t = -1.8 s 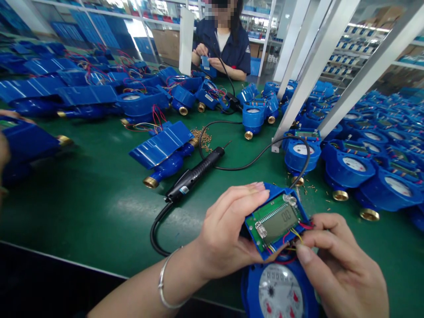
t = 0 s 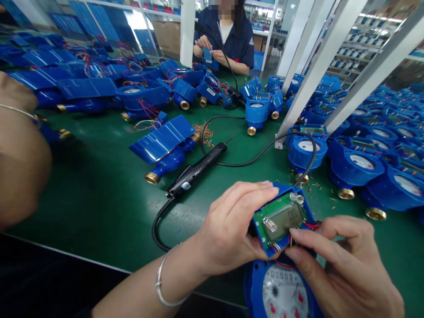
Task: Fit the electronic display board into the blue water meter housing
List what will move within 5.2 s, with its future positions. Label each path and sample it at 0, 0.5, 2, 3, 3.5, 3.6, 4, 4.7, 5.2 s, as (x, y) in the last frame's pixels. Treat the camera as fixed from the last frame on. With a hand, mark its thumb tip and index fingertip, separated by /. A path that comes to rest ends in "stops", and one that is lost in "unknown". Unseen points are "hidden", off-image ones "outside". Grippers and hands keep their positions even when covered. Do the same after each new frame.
green LCD circuit board in blue tray: (283, 221) (284, 227) (287, 237) (287, 236) (287, 235) (287, 235) (286, 235) (289, 242) (289, 238)
left hand: (293, 249)/(281, 196) (293, 255)/(285, 201) (298, 279)/(289, 203) (294, 269)/(288, 214) (292, 263)/(288, 216) (293, 263)/(289, 216) (297, 267)/(288, 214) (308, 289)/(292, 218) (305, 284)/(291, 208)
right hand: (297, 245)/(295, 233) (299, 248)/(293, 247) (281, 251)/(307, 203) (305, 249)/(302, 256) unknown

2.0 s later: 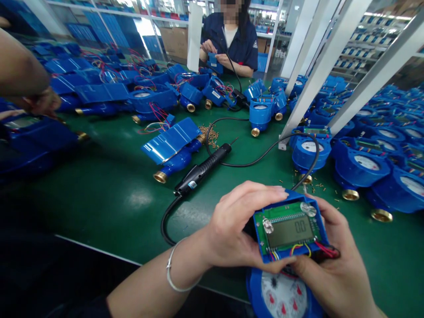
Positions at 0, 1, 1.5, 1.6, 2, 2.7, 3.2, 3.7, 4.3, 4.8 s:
left hand: (299, 270)/(291, 199) (295, 260)/(289, 209) (293, 256)/(290, 211) (294, 255)/(291, 210) (298, 258)/(289, 209) (308, 278)/(293, 213) (306, 275)/(293, 204) (306, 274)/(289, 209) (305, 276)/(293, 215) (298, 257)/(289, 207)
right hand: (283, 244)/(308, 199) (307, 244)/(304, 250) unknown

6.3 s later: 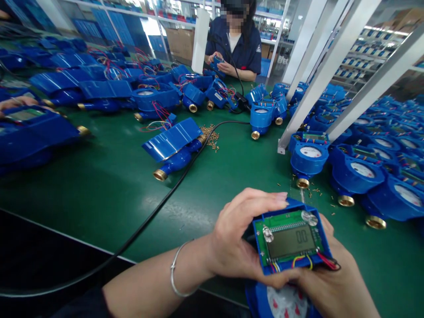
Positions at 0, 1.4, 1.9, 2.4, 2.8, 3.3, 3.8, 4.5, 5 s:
green LCD circuit board in blue tray: (290, 240) (278, 223) (281, 229) (282, 229) (284, 230) (284, 230) (285, 233) (286, 231) (286, 237)
left hand: (307, 295)/(292, 210) (293, 256)/(281, 199) (292, 258)/(279, 202) (294, 261)/(284, 206) (297, 271)/(288, 206) (297, 271)/(288, 205) (293, 266)/(290, 210) (303, 277)/(291, 204) (303, 288)/(288, 207)

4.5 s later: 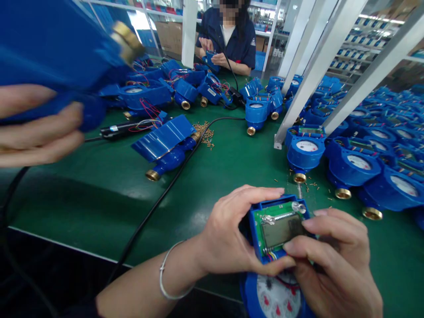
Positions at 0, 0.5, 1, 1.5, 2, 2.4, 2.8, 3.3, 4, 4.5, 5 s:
green LCD circuit board in blue tray: (282, 230) (281, 236) (287, 237) (278, 226) (276, 226) (273, 227) (277, 231) (280, 235) stops
left hand: (300, 277)/(286, 203) (299, 289)/(283, 206) (304, 294)/(288, 208) (293, 263)/(278, 196) (288, 264)/(277, 196) (284, 258)/(279, 197) (283, 262)/(281, 201) (284, 270)/(285, 207) (289, 277)/(284, 208) (291, 284)/(284, 207) (297, 282)/(283, 202)
right hand: (292, 243)/(290, 251) (281, 250)/(298, 216) (292, 243)/(281, 241) (286, 255)/(301, 215) (313, 239)/(301, 256) (306, 244)/(294, 253) (302, 250)/(290, 255) (294, 254)/(298, 263) (291, 252)/(290, 257) (293, 249)/(290, 254) (293, 245)/(320, 248)

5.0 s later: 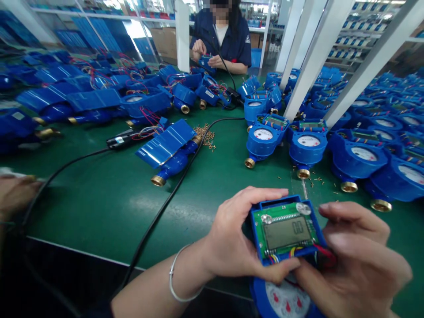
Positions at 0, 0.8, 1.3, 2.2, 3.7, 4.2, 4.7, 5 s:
left hand: (303, 278)/(285, 200) (308, 291)/(291, 205) (306, 285)/(291, 204) (301, 297)/(293, 209) (302, 275)/(291, 210) (304, 274)/(293, 210) (296, 265)/(285, 204) (294, 259)/(284, 200)
right hand: (298, 242)/(324, 244) (298, 240)/(285, 242) (295, 240)/(281, 242) unknown

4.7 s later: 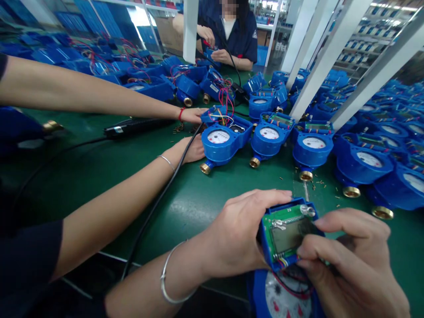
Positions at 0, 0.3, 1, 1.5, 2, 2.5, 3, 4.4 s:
green LCD circuit board in blue tray: (290, 234) (288, 231) (286, 226) (282, 215) (281, 221) (283, 230) (279, 226) (268, 206)
left hand: (301, 270)/(293, 206) (298, 263)/(292, 201) (306, 270)/(291, 194) (301, 256)/(284, 184) (285, 249)/(278, 192) (278, 256)/(291, 209) (274, 244)/(293, 214) (272, 227)/(263, 193)
right hand: (307, 249)/(304, 255) (305, 247)/(301, 247) (300, 243)/(303, 242) (294, 249)/(319, 206) (320, 244)/(315, 244) (329, 238)/(324, 259) (323, 237)/(321, 244) (319, 244)/(319, 231)

